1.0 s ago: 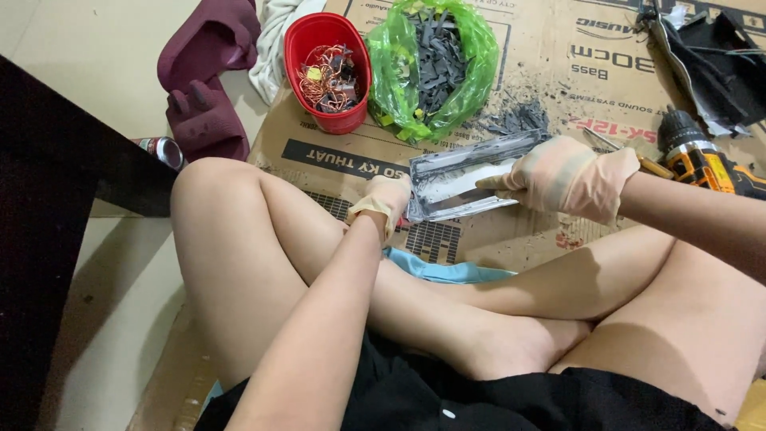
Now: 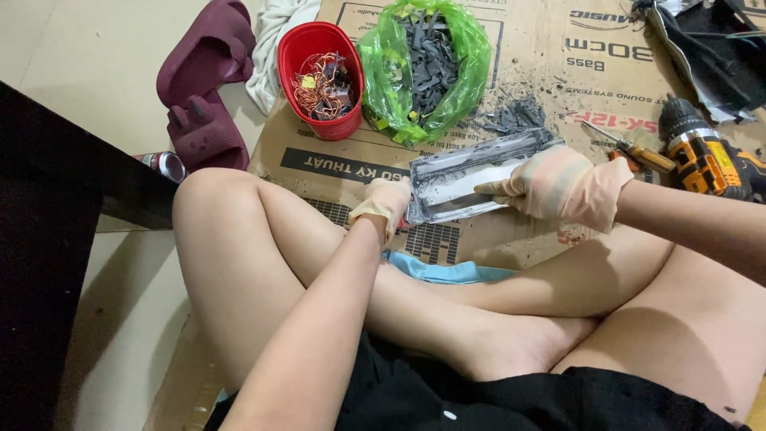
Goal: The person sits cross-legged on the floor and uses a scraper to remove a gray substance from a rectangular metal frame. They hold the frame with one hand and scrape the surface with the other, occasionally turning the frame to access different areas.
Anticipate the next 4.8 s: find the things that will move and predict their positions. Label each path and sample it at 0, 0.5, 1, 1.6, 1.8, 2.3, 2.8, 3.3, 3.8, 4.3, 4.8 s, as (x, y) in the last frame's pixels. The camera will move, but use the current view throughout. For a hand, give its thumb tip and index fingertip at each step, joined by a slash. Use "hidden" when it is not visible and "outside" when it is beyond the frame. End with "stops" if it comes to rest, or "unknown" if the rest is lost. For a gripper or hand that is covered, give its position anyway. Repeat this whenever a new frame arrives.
rectangular metal frame: (483, 177) (481, 173) (481, 180) (480, 178) (483, 180) (483, 201) (484, 194) (487, 187) (492, 191) (493, 198) (493, 207)
yellow-handled scraper knife: (512, 187) (519, 170) (508, 190) (513, 172) (509, 187) (513, 200) (498, 203) (499, 171) (504, 190) (497, 193) (493, 199)
left hand: (410, 179)/(389, 195) (407, 175)/(401, 192) (416, 182)/(393, 197) (420, 174)/(398, 188) (417, 170)/(402, 188) (414, 176)/(392, 189) (416, 171)/(408, 191) (417, 169)/(415, 186) (415, 172)/(406, 184) (414, 169)/(405, 177) (407, 170)/(400, 175)
right hand: (509, 200)/(489, 196) (512, 189)/(513, 191) (507, 208)/(506, 201) (508, 186)/(494, 175) (502, 202)/(491, 192) (513, 214)/(519, 207) (489, 212)/(484, 206) (466, 187)/(467, 179) (456, 198)/(464, 194) (452, 202)/(458, 201) (452, 214)/(457, 209)

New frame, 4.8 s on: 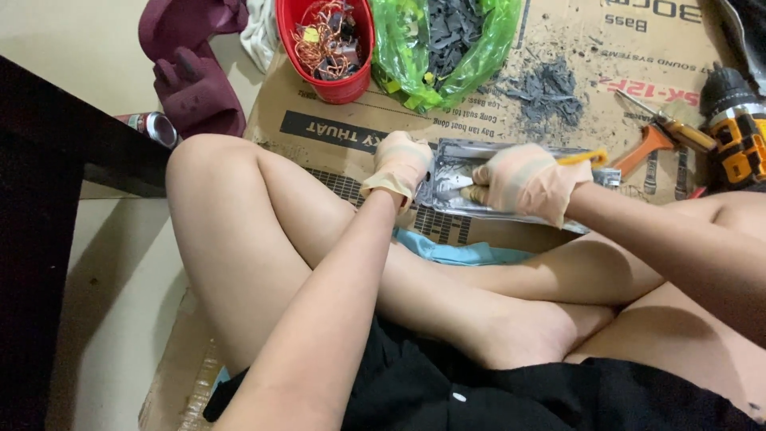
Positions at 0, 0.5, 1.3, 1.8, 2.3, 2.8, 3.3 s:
rectangular metal frame: (515, 182) (508, 159) (515, 160) (503, 123) (500, 124) (501, 127) (506, 123)
yellow-handled scraper knife: (517, 175) (518, 150) (518, 164) (518, 145) (524, 136) (524, 139) (532, 139)
left hand: (424, 139)/(416, 143) (429, 131)/(422, 146) (434, 135)/(426, 143) (420, 143)/(416, 159) (418, 143)/(416, 157) stops
right hand: (471, 190)/(476, 183) (469, 160)/(475, 153) (468, 153)/(479, 159) (472, 154)/(478, 159) (471, 157)/(489, 163) (501, 141)/(506, 132) (482, 140)/(502, 146)

